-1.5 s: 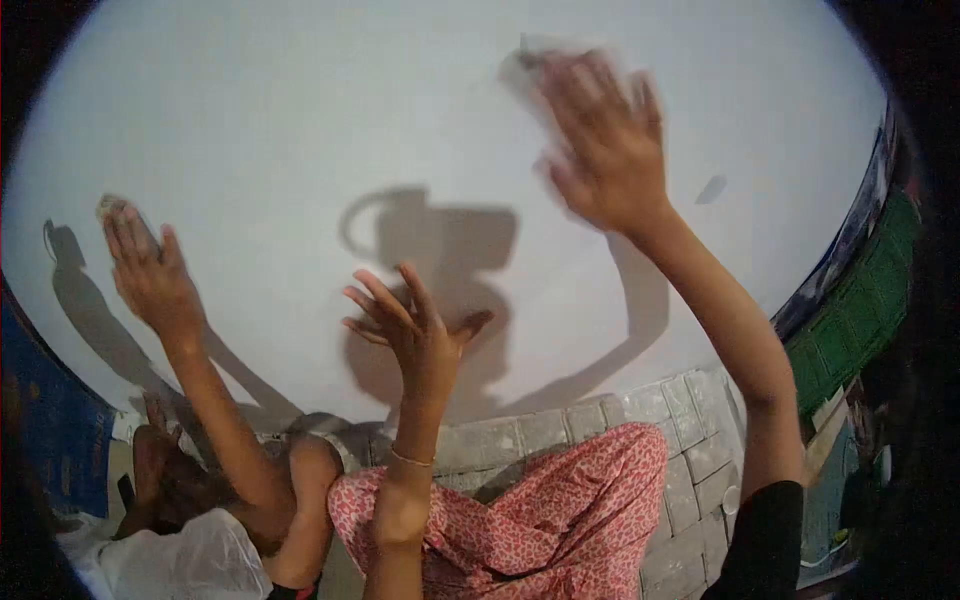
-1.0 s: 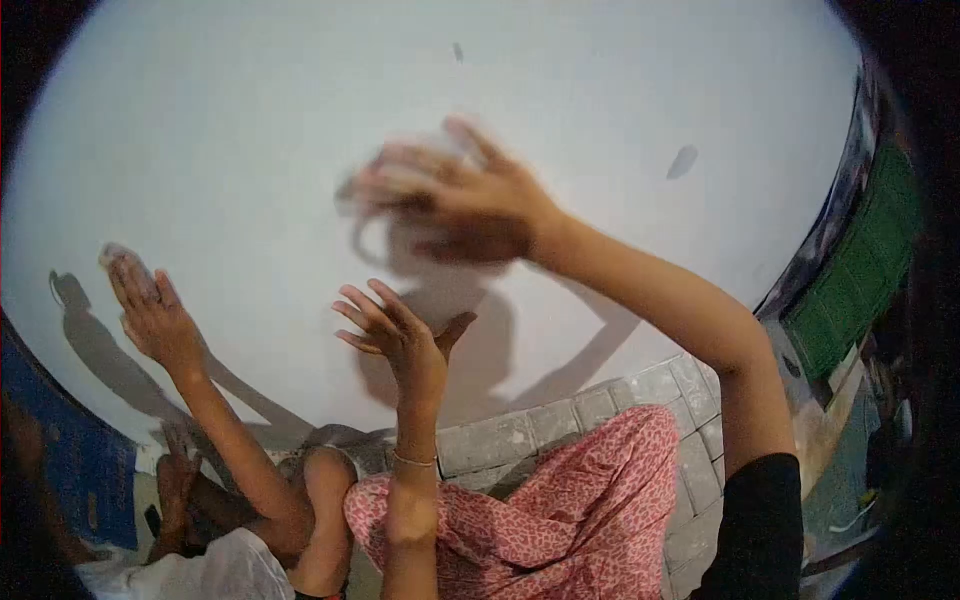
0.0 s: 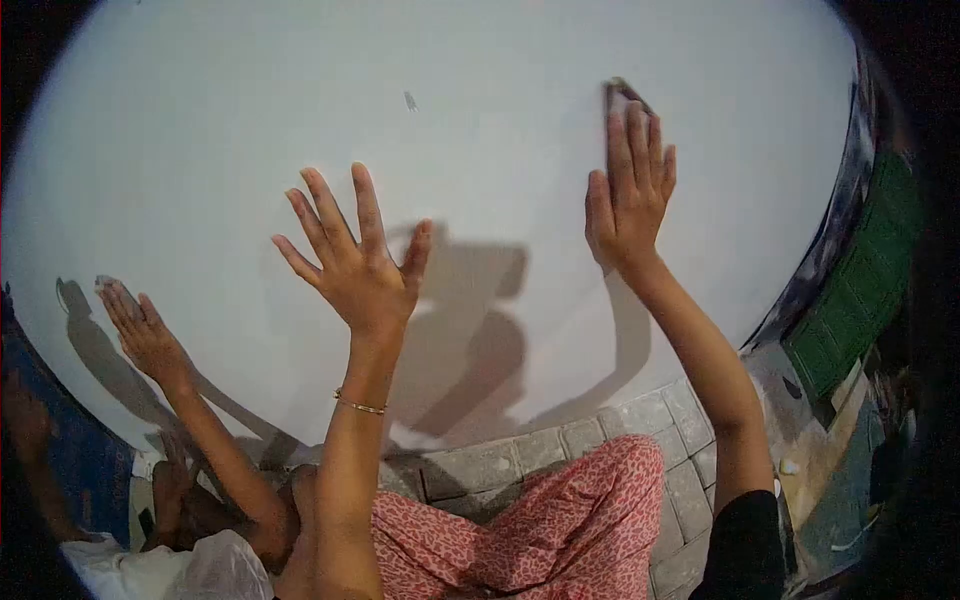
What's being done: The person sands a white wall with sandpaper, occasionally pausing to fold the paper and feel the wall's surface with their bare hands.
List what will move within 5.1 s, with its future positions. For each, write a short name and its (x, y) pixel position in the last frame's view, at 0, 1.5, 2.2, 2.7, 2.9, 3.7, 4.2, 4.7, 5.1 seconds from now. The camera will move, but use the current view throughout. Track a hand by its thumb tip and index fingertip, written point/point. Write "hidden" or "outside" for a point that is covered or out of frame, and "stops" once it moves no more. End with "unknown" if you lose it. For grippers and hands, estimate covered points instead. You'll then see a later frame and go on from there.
folded gray sandpaper: (629, 103) (324, 130) (542, 104) (529, 181) (522, 187) (470, 154) (393, 144) (330, 31) (392, 54)
left hand: (437, 232)/(357, 173) (457, 354)/(353, 353) (465, 355)/(355, 328) (483, 335)/(381, 297) (567, 299)/(555, 220) (487, 231)/(504, 159) (447, 194)/(406, 126) (409, 94)/(344, 27) (442, 137)/(412, 59)
right hand: (579, 175)/(609, 115) (337, 226)/(298, 154) (492, 206)/(499, 136) (507, 256)/(509, 194) (514, 262)/(514, 204) (549, 426)/(548, 408) (528, 245)/(544, 196) stops

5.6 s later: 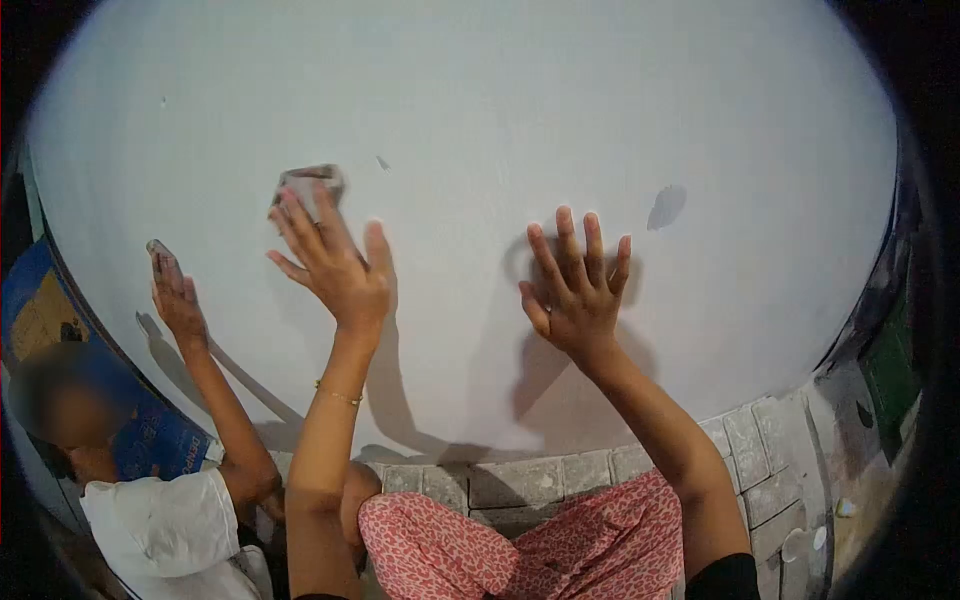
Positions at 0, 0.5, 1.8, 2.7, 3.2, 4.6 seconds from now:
folded gray sandpaper: (307, 192) (389, 218) (322, 249) (331, 304) (439, 320) (413, 277)
left hand: (389, 223)/(326, 182) (438, 279)/(410, 219) (410, 280)/(357, 241) (399, 322)/(343, 299) (470, 349)/(432, 314) (415, 365)/(352, 347)

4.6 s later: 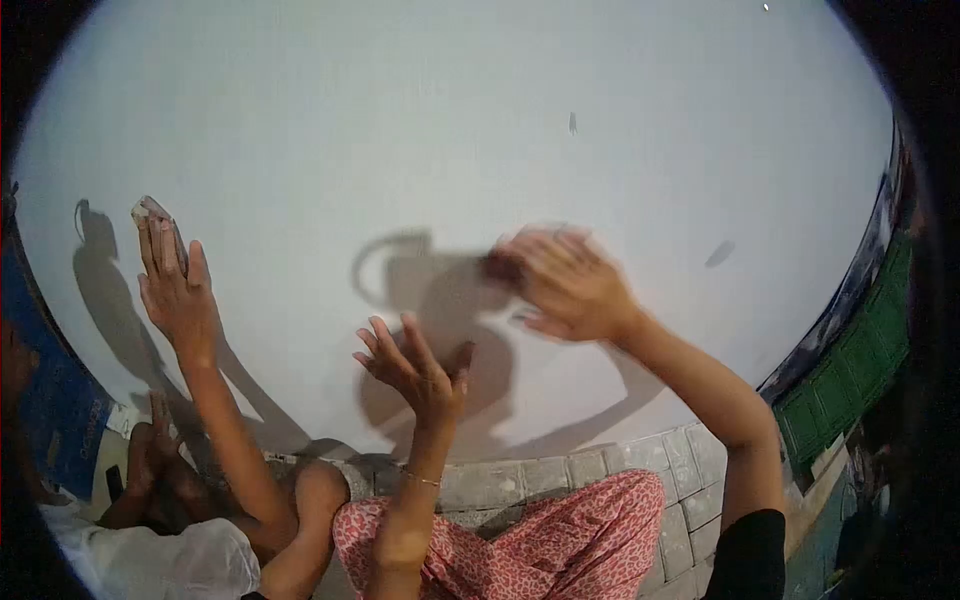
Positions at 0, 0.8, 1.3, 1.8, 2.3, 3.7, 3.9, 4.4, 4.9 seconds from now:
folded gray sandpaper: (528, 255) (634, 178) (602, 207) (543, 290) (630, 130) (629, 246) (714, 211) (726, 250) (612, 200)
left hand: (470, 351)/(401, 321) (496, 360)/(429, 323) (490, 358)/(412, 331) (482, 357)/(407, 333) (484, 355)/(412, 331) (536, 347)/(490, 281) (538, 356)/(499, 286) (541, 363)/(517, 295) (530, 340)/(485, 283)
right hand: (525, 313)/(505, 258) (605, 248)/(603, 192) (579, 272)/(576, 212) (565, 335)/(530, 298) (606, 204)/(607, 141) (611, 300)/(608, 260) (656, 252)/(697, 212) (689, 281)/(724, 251) (590, 266)/(593, 212)

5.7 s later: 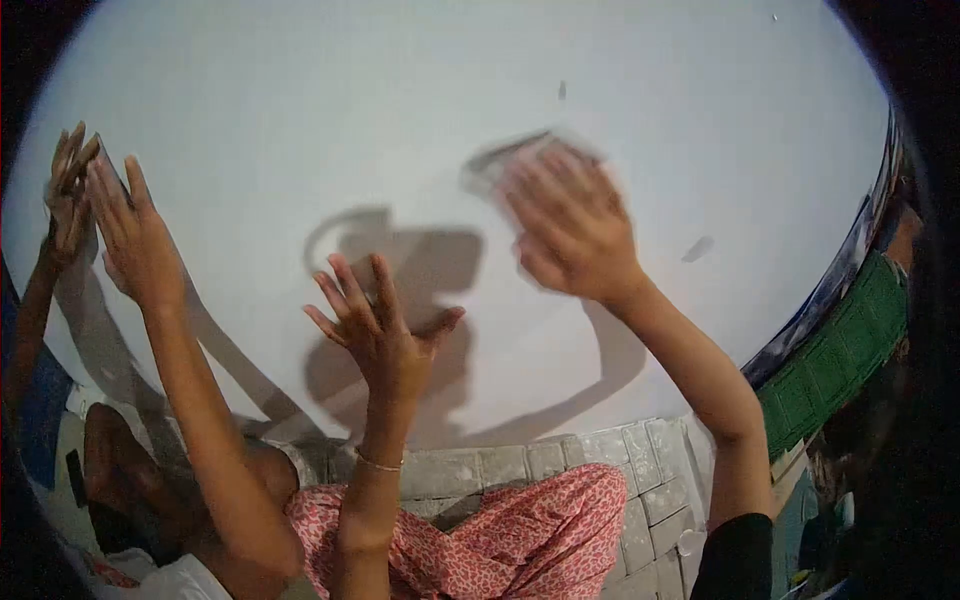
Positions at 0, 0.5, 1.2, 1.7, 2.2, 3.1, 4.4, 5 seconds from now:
folded gray sandpaper: (528, 163) (536, 249) (642, 222) (547, 246) (608, 145) (615, 74) (639, 103) (524, 123)
left hand: (464, 313)/(374, 251) (464, 312)/(376, 250) (500, 341)/(462, 266) (564, 363)/(583, 291) (599, 192)/(625, 127) (611, 162)/(625, 98) (623, 182)/(649, 118) (535, 211)/(544, 139)
right hand: (525, 239)/(503, 183) (526, 313)/(516, 263) (587, 265)/(622, 223) (533, 300)/(535, 267) (500, 442)/(513, 422) (538, 386)/(573, 359) (532, 394)/(566, 368) (527, 398)/(558, 372)

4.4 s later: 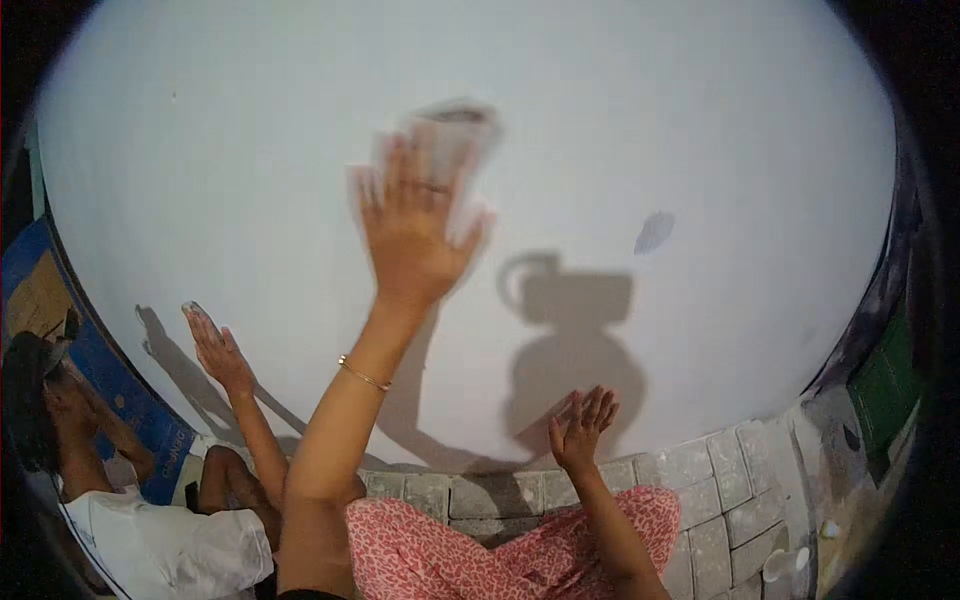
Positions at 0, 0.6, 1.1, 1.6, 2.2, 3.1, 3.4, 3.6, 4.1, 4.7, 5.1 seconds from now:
folded gray sandpaper: (453, 135) (383, 206) (431, 241) (321, 265) (397, 320) (428, 208) (462, 232) (478, 283) (652, 156) (468, 98) (383, 104)
left hand: (485, 210)/(467, 143) (434, 264)/(397, 213) (452, 293)/(439, 241) (403, 302)/(360, 268) (437, 359)/(401, 323) (433, 365)/(389, 333) (437, 365)/(382, 325) (445, 373)/(384, 328) (452, 383)/(389, 333) (442, 379)/(380, 330) (435, 369)/(356, 334)

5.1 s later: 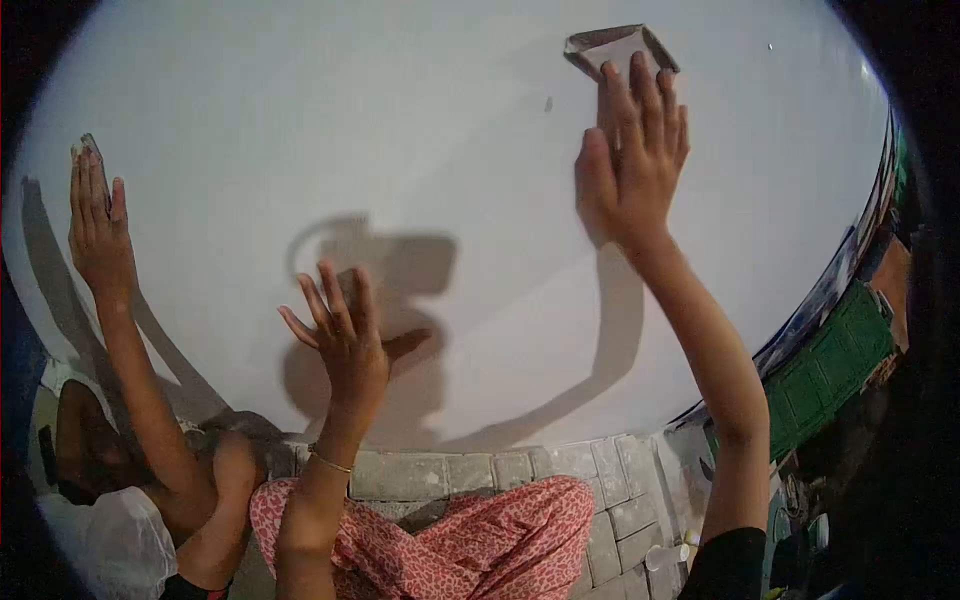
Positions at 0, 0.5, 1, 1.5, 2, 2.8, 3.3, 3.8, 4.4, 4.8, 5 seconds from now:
folded gray sandpaper: (619, 54) (350, 225) (593, 118) (466, 257) (542, 206) (621, 238) (516, 250) (490, 218) (525, 92) (583, 172) (573, 129)
left hand: (427, 332)/(357, 267) (419, 321)/(292, 287) (426, 295)/(318, 226) (440, 301)/(370, 208) (437, 305)/(364, 219) (450, 308)/(377, 216) (458, 347)/(426, 263) (513, 286)/(518, 206) (551, 156)/(547, 82) (582, 224)/(615, 167) (597, 198)/(608, 136)
right hand: (586, 139)/(598, 74) (414, 292)/(354, 261) (569, 204)/(566, 143) (501, 283)/(472, 242) (526, 276)/(523, 219) (606, 280)/(631, 236) (496, 306)/(498, 263) (494, 380)/(503, 352) (488, 421)/(520, 396) unknown

